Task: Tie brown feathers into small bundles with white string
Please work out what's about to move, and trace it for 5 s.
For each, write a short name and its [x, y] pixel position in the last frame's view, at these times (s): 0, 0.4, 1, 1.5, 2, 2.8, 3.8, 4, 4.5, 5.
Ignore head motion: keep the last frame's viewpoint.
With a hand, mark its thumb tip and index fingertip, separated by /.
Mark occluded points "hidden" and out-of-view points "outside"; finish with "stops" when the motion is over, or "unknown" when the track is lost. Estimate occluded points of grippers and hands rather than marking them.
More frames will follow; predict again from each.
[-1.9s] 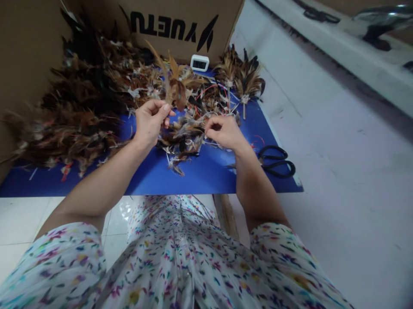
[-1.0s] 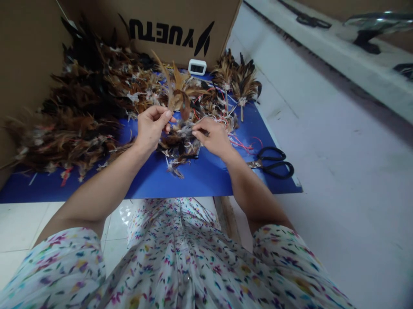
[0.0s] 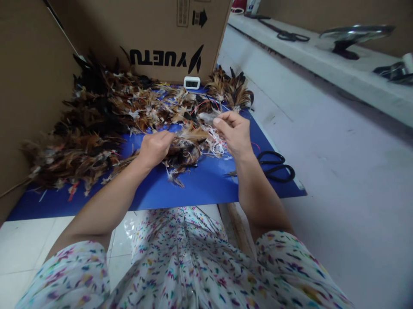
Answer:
brown feather bundle: [190, 136] [184, 142] [184, 143] [184, 143] [184, 143] [184, 144] [182, 124] [177, 118] [167, 108] [167, 108]
left hand: [170, 139]/[174, 141] [173, 140]/[175, 142] [173, 141]/[176, 142] [173, 142]/[175, 142] [173, 141]/[175, 141] [175, 142]/[176, 142] [177, 135]/[172, 137] [176, 134]/[169, 137] [172, 124]/[164, 130] [170, 123]/[164, 129]
right hand: [211, 118]/[214, 123] [195, 140]/[195, 142] [195, 139]/[195, 141] [195, 139]/[195, 141] [194, 140]/[194, 142] [193, 141]/[193, 143] [208, 117]/[202, 132] [201, 122]/[201, 139] [187, 155]/[185, 156] [185, 167]/[183, 167]

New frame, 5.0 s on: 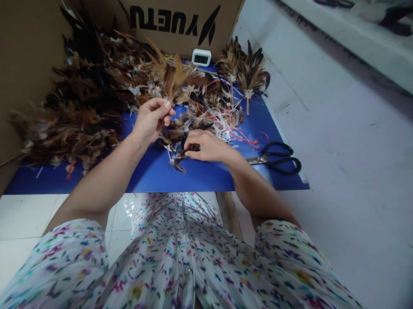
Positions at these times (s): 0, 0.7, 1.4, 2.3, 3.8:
left hand: [175, 101]/[168, 108] [175, 103]/[169, 109] [177, 104]/[169, 110] [176, 105]/[170, 110] [181, 107]/[172, 112]
right hand: [188, 152]/[186, 152] [185, 148]/[184, 150] [189, 130]/[193, 121] [202, 124]/[197, 122] [200, 117]/[209, 111]

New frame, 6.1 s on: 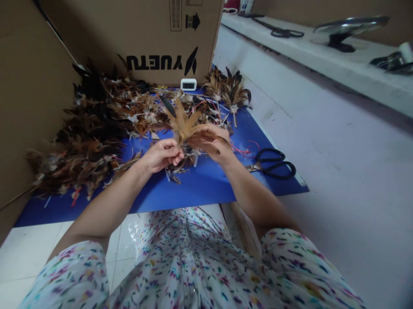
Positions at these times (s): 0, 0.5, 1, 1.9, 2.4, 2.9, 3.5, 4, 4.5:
brown feather bundle: [184, 129] [187, 131] [187, 131] [175, 118] [166, 108] [168, 109] [170, 113] [174, 115] [177, 117]
white string: hidden hidden hidden hidden hidden hidden [231, 116] [238, 119] [239, 127]
left hand: [181, 150]/[176, 152] [183, 152]/[181, 155] [184, 152]/[181, 156] [178, 142]/[169, 144] [169, 126]/[164, 132] [170, 126]/[165, 132] [172, 133]/[167, 135] [176, 137]/[170, 138] [178, 137]/[172, 138]
right hand: [195, 139]/[192, 135] [188, 150]/[185, 146] [184, 152]/[186, 150] [221, 110]/[218, 110] [235, 141]/[234, 141] [220, 144]/[211, 145] [238, 111]/[238, 111] [237, 111]/[241, 114] [245, 122]/[243, 121]

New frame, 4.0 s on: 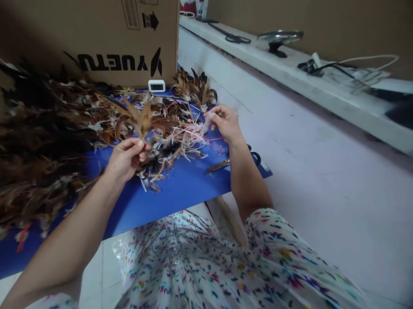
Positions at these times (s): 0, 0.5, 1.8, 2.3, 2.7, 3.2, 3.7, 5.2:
brown feather bundle: [142, 122] [145, 123] [146, 124] [147, 124] [168, 127] [181, 125] [176, 123] [174, 124]
white string: [207, 120] [210, 128] [216, 116] [217, 115] [194, 118] [189, 135] [187, 137] [191, 132]
left hand: [148, 145]/[142, 146] [150, 144]/[144, 147] [152, 144]/[144, 148] [154, 147]/[147, 148] [173, 147]/[165, 149] [179, 142]/[178, 143] [178, 142]/[174, 143] [176, 140]/[171, 143]
right hand: [205, 113]/[209, 115] [215, 122]/[212, 121] [226, 99]/[224, 110] [225, 101]/[220, 110] [196, 121]/[195, 125] [188, 128]/[190, 125] [187, 132]/[190, 137] [194, 133]/[194, 133]

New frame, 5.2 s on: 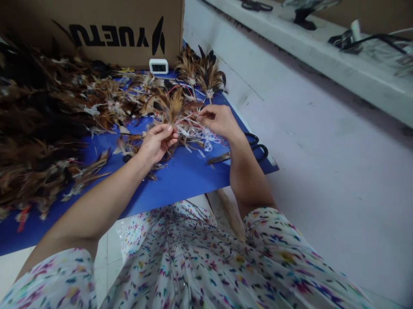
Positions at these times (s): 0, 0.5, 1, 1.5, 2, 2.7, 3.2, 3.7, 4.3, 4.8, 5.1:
brown feather bundle: [174, 109] [177, 113] [170, 105] [142, 94] [143, 101] [148, 102] stops
white string: [192, 118] [180, 139] [183, 127] [188, 117] [197, 114] [200, 110] [193, 129] [194, 121] [197, 119] [200, 121] [201, 125]
left hand: [175, 127]/[170, 130] [177, 129]/[172, 131] [172, 123]/[167, 127] [150, 115]/[144, 122] [152, 122]/[144, 128] [155, 127]/[148, 131] stops
right hand: [196, 120]/[196, 121] [181, 141]/[183, 140] [190, 130]/[190, 124] [201, 115]/[199, 118] [215, 109]/[214, 111] [203, 109]/[202, 103] [194, 135]/[197, 135] [194, 121]/[198, 123] [203, 120]/[196, 118] [207, 122]/[205, 125] [205, 131]/[206, 132]

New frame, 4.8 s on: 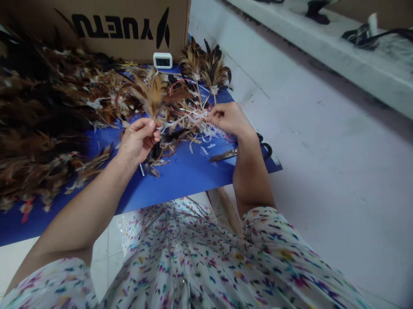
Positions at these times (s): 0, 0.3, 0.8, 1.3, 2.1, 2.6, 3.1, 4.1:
brown feather bundle: [154, 98] [154, 98] [153, 98] [153, 100] [176, 121] [178, 123] [176, 121] [174, 117]
white string: [204, 118] [205, 122] [215, 108] [229, 97] [185, 142] [181, 141] [179, 141] [173, 136]
left hand: [159, 122]/[151, 128] [159, 122]/[151, 128] [160, 123]/[150, 128] [160, 124]/[153, 128] [176, 137]/[170, 138] [177, 137]/[172, 139] [174, 134]/[168, 136] [170, 133]/[168, 138]
right hand: [211, 118]/[208, 121] [208, 128]/[209, 129] [216, 106]/[218, 108] [234, 86]/[237, 92] [172, 131]/[182, 133] unknown

